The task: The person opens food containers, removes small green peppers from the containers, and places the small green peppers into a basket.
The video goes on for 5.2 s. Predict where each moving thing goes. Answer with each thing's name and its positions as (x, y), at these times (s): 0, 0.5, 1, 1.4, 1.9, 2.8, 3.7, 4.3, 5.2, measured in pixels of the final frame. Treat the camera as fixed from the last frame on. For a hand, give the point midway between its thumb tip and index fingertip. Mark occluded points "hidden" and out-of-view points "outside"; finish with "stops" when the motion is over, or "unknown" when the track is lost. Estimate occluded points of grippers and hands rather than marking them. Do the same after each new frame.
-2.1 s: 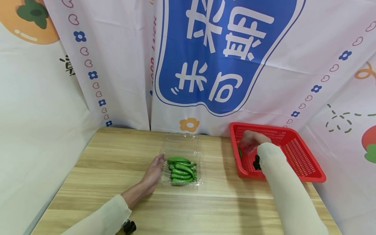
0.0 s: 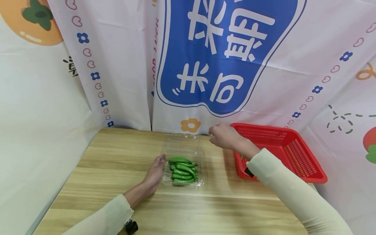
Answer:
curved small green pepper: (187, 169) (187, 169) (187, 169) (187, 169) (187, 169) (181, 167) (182, 167) (183, 166) (186, 161)
right hand: (205, 137) (194, 149) (186, 158) (184, 164) (182, 168) (180, 170) (180, 171) (180, 170) (183, 164)

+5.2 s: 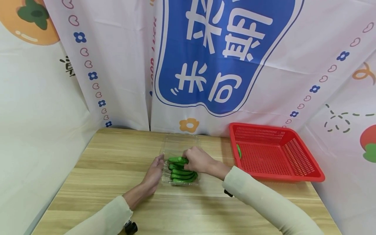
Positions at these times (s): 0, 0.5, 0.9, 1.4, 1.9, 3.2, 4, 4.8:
curved small green pepper: (184, 161) (190, 154) (195, 146) (203, 141) (211, 132) (239, 122) (250, 127) (250, 134)
right hand: (182, 164) (184, 157) (191, 149) (196, 143) (203, 134) (231, 123) (242, 128) (243, 135)

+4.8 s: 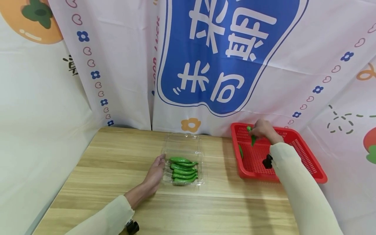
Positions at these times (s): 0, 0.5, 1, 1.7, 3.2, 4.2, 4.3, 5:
curved small green pepper: (252, 134) (251, 139) (249, 144) (248, 151) (244, 154) stops
right hand: (245, 135) (244, 139) (242, 143) (241, 149) (240, 148) (241, 134) (240, 133) (225, 122)

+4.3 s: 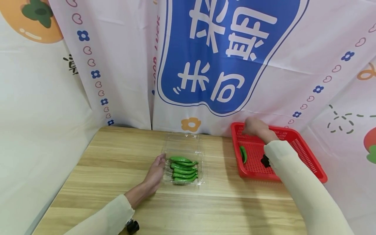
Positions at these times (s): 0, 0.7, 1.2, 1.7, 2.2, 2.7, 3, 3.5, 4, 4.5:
right hand: (240, 132) (225, 122) (210, 130) (196, 144) (189, 153) (185, 161) (184, 165) (180, 169) stops

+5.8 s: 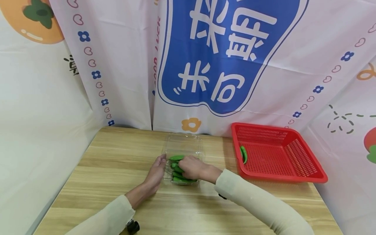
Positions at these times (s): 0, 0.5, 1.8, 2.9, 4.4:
tapered small green pepper: (181, 171) (184, 170) (189, 158) (208, 141) (235, 128)
right hand: (179, 171) (180, 171) (185, 159) (202, 143) (226, 130)

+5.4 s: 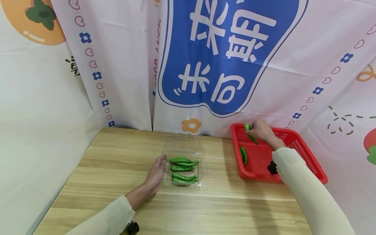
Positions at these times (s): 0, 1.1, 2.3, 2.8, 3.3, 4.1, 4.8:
tapered small green pepper: (250, 134) (251, 145) (251, 153) (251, 154) stops
right hand: (244, 133) (244, 142) (243, 150) (243, 149) (242, 152) (243, 147) (246, 135)

